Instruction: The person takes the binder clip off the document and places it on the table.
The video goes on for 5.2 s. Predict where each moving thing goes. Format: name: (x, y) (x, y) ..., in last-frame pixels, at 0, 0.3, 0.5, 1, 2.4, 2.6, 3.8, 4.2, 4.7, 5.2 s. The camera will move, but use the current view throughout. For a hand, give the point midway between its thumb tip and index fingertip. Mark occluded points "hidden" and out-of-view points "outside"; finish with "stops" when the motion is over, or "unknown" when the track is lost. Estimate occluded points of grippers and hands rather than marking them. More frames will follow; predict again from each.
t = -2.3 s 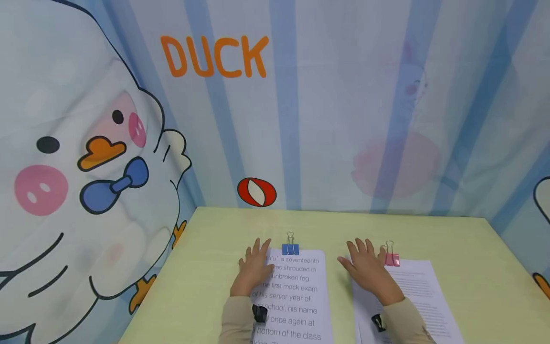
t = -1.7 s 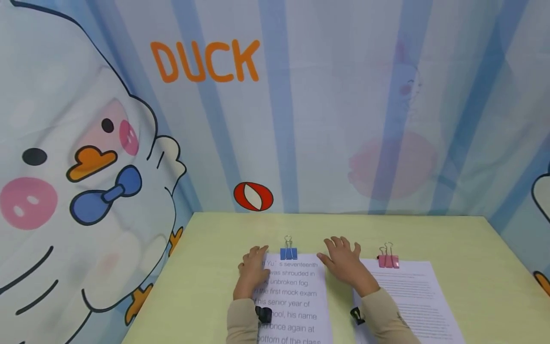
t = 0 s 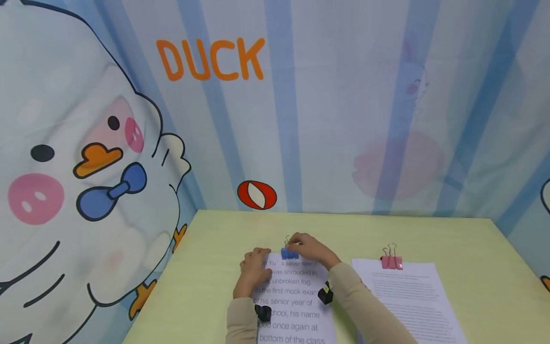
blue binder clip: (290, 253) (289, 252) (289, 253) (290, 253) (296, 247) (300, 251) (334, 271) (338, 277) (342, 282) (342, 281)
right hand: (285, 239) (283, 242) (281, 235) (281, 238) (291, 229) (295, 232) (326, 249) (330, 254) stops

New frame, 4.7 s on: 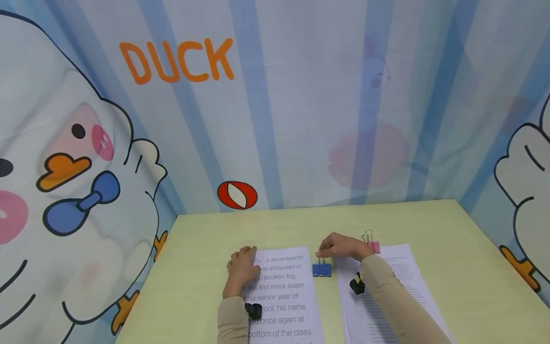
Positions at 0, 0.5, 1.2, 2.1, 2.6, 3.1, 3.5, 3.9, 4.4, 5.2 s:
left hand: (258, 250) (257, 250) (258, 242) (273, 226) (302, 240) (338, 275) (347, 298) stops
right hand: (313, 249) (314, 249) (327, 226) (358, 221) (364, 228) (365, 230) (365, 232) (365, 234) (361, 226) (361, 221)

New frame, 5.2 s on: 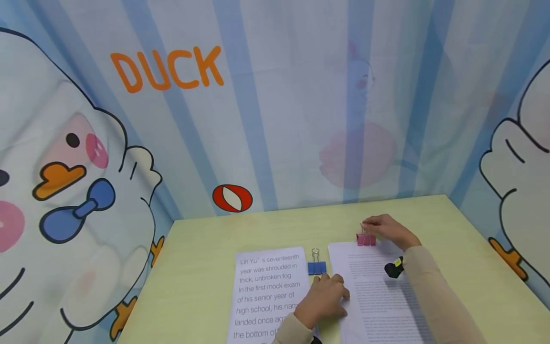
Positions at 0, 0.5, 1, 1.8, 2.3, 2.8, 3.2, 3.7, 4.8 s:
pink binder clip: (366, 239) (370, 234) (372, 235) (392, 238) (410, 241) (427, 253) (433, 258) (435, 263) (434, 265)
right hand: (354, 219) (357, 215) (358, 215) (379, 216) (394, 220) (408, 231) (414, 237) stops

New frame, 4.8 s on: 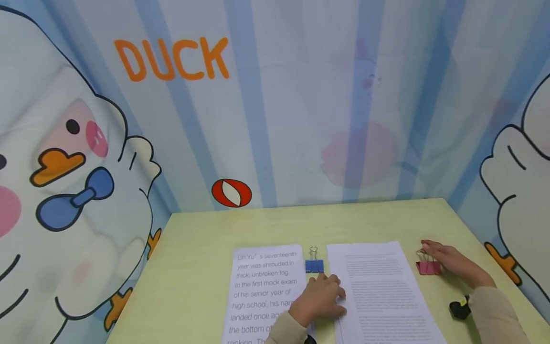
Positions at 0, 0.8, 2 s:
left hand: (340, 295) (338, 289) (322, 259)
right hand: (408, 241) (411, 238) (403, 219)

